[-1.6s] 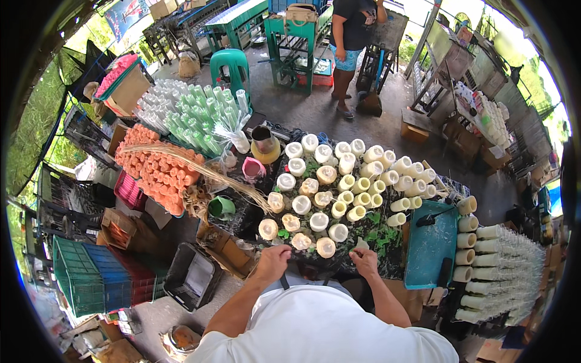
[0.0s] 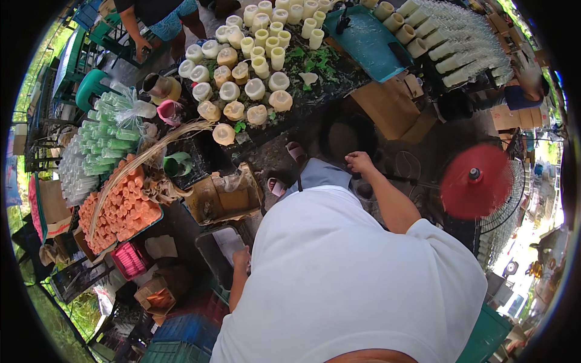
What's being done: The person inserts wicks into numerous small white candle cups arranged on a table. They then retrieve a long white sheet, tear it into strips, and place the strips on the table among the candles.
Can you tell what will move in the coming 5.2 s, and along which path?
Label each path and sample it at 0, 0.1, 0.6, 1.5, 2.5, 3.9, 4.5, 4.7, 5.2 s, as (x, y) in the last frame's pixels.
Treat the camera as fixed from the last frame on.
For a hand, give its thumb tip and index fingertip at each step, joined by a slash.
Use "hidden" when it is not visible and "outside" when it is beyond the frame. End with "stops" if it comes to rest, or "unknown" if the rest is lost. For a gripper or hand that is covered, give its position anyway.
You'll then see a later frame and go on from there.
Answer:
left hand: (248, 247)/(250, 254) (240, 231)/(242, 238) (259, 157)/(258, 158) (273, 272)/(266, 275) (252, 358)/(250, 359) outside outside outside outside
right hand: (344, 158)/(346, 159) (341, 152)/(342, 153) (311, 118)/(310, 117) (243, 198)/(240, 196) (190, 291)/(186, 286) outside outside outside outside

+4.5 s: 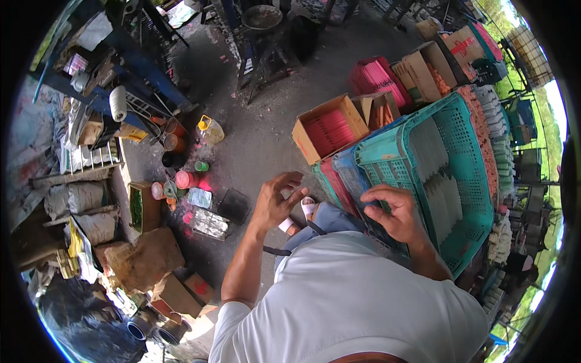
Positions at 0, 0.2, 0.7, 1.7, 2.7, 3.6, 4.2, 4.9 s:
left hand: (310, 190)/(303, 177) (301, 142)/(299, 129) (293, 56)/(291, 49) (391, 10)/(388, 12) outside (468, 19)/(468, 19) (482, 21)/(483, 20) (480, 16)/(479, 17)
right hand: (370, 208)/(372, 195) (331, 150)/(331, 144) (309, 61)/(318, 57) (396, 17)/(396, 21) outside (471, 29)/(470, 32) (485, 38)/(484, 41) (482, 22)/(484, 23)

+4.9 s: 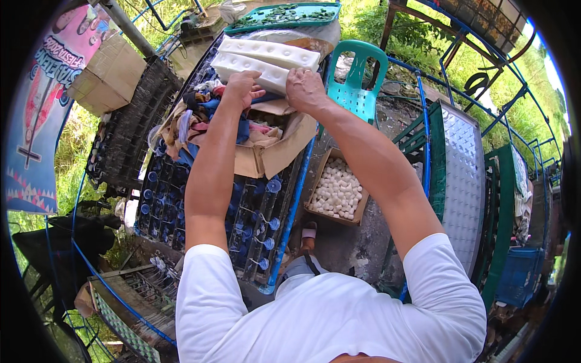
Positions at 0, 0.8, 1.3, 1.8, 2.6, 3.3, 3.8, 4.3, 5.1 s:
long white wax slab: (254, 72) (236, 80) (260, 100) (247, 114) (203, 146) (251, 138) (492, 300) hidden hidden
long white wax slab: hidden (270, 83) (261, 74) (259, 85) (235, 136) (269, 141) (399, 193) (451, 356) outside
long white wax slab: hidden hidden hidden (280, 81) (253, 79) (271, 115) (423, 193) outside outside
left hand: (259, 70)/(260, 72) (235, 72)/(235, 68) (263, 95)/(258, 87) (235, 93)/(253, 84) (213, 135)/(230, 122) (240, 140)/(264, 115) (370, 179)/(401, 151) outside/(458, 351) outside
right hand: (291, 90)/(297, 75) (289, 96)/(294, 82) (281, 93)/(288, 82) (284, 119)/(298, 101) (285, 92)/(287, 84) (311, 152)/(319, 131) (448, 277)/(434, 240) outside outside

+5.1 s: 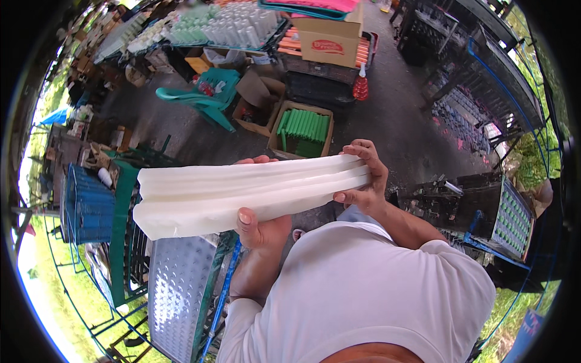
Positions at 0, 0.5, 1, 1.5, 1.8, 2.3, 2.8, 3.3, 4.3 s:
long white wax slab: (254, 209) (428, 61) (426, 13) outside outside outside outside outside outside
long white wax slab: (252, 189) (432, 56) (431, 13) outside outside outside outside outside outside
long white wax slab: (250, 174) (444, 45) (436, 8) outside outside outside outside outside outside
left hand: (240, 217)/(244, 160) (451, 55)/(435, 41) (431, 4)/(431, 4) outside outside outside outside outside outside
right hand: (332, 204)/(342, 154) (458, 109)/(470, 97) (465, 48)/(468, 50) outside outside outside outside outside outside

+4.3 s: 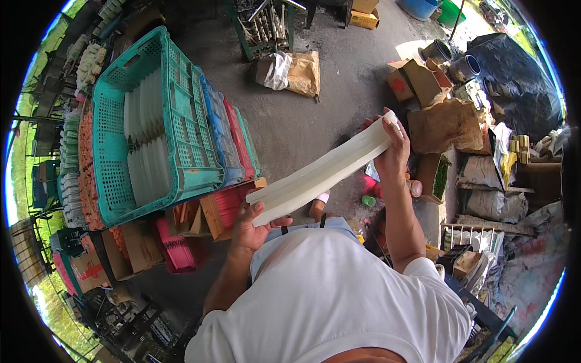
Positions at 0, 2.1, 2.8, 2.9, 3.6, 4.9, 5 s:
long white wax slab: (327, 176) (152, 44) (125, 23) (123, 22) (111, 32) (104, 41) (104, 42)
long white wax slab: (323, 168) (148, 48) (121, 25) (120, 25) (108, 35) (104, 42) (105, 44)
long white wax slab: (320, 161) (146, 53) (120, 29) (118, 28) (108, 38) (104, 43) (104, 43)
left hand: (255, 201)/(272, 191) (151, 54)/(155, 62) (119, 40)/(123, 42) (117, 40)/(121, 40) (104, 41)/(107, 41) (107, 42)/(101, 43) (106, 44)/(100, 44)
right hand: (385, 120)/(383, 112) (133, 37)/(134, 42) (123, 9)/(121, 14) (120, 12)/(119, 17) (110, 26)/(111, 29) (149, 27)/(151, 28) (165, 29)/(170, 29)

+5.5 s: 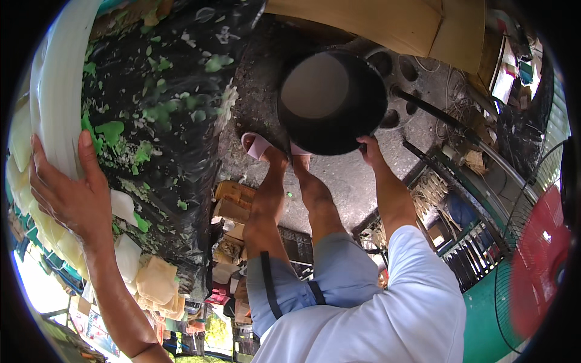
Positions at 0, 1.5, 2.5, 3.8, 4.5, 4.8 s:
long white wax slab: (65, 95) (76, 152) (131, 194) (139, 215) stops
long white wax slab: (50, 98) (62, 152) (33, 129) stops
long white wax slab: (37, 100) (33, 133) stops
round black pot: (331, 102) (210, 254) hidden hidden hidden hidden
broken white wax piece: hidden hidden hidden (91, 63) (59, 189) (98, 168)
left hand: (80, 131)/(38, 128) (132, 158)/(57, 137) (157, 59)/(126, 57) (55, 68)/(86, 54) (45, 204)/(67, 178) (69, 193)/(107, 174)

